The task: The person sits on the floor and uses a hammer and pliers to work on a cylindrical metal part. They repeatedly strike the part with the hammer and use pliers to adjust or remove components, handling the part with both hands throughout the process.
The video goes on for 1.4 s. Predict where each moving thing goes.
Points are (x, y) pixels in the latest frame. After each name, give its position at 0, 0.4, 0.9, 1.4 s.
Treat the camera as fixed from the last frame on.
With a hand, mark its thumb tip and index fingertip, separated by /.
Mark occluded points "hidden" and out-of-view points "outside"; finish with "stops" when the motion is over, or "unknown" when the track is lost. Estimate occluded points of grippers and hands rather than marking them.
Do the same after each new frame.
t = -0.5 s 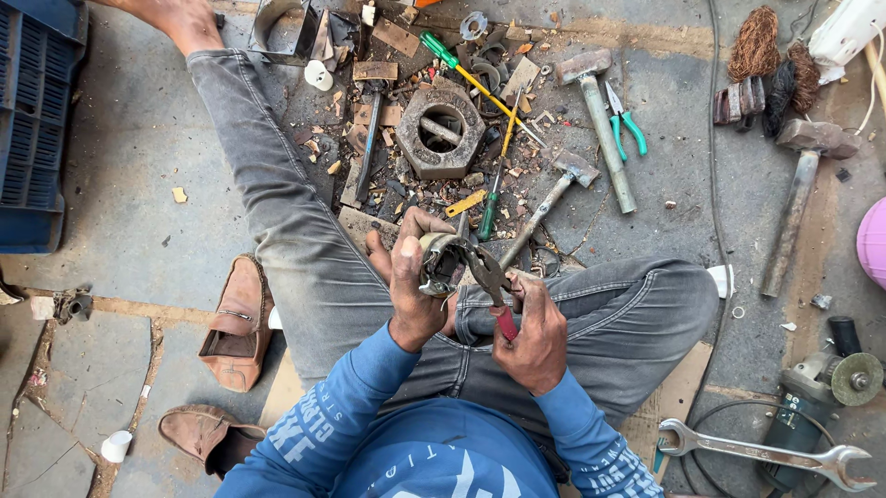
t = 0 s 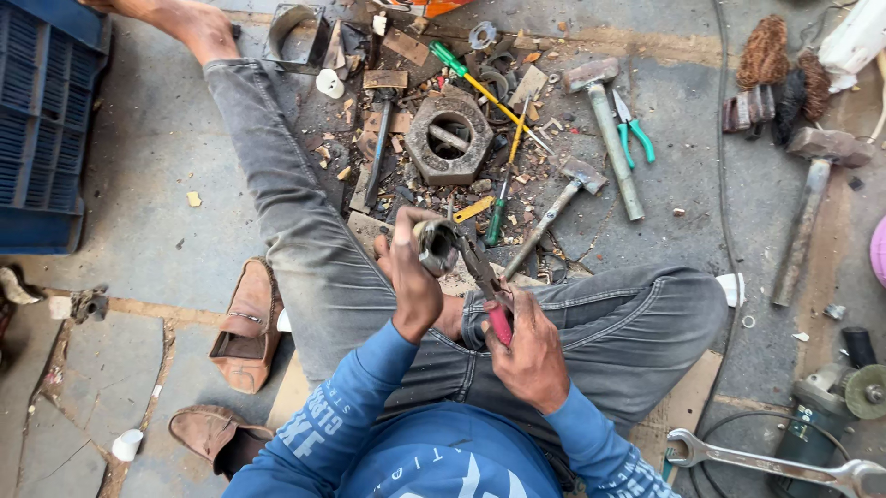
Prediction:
cylindrical metal part: (436, 246) (419, 220) (423, 218) (431, 229)
red-handled pliers: (489, 289) (486, 309) (481, 309) (495, 287)
left hand: (398, 227)/(436, 223) (378, 205)/(418, 191) (442, 252)/(415, 188) (460, 257)/(417, 206)
right hand: (489, 326)/(501, 284) (492, 356)/(472, 325) (480, 359)/(473, 338) (496, 330)/(516, 268)

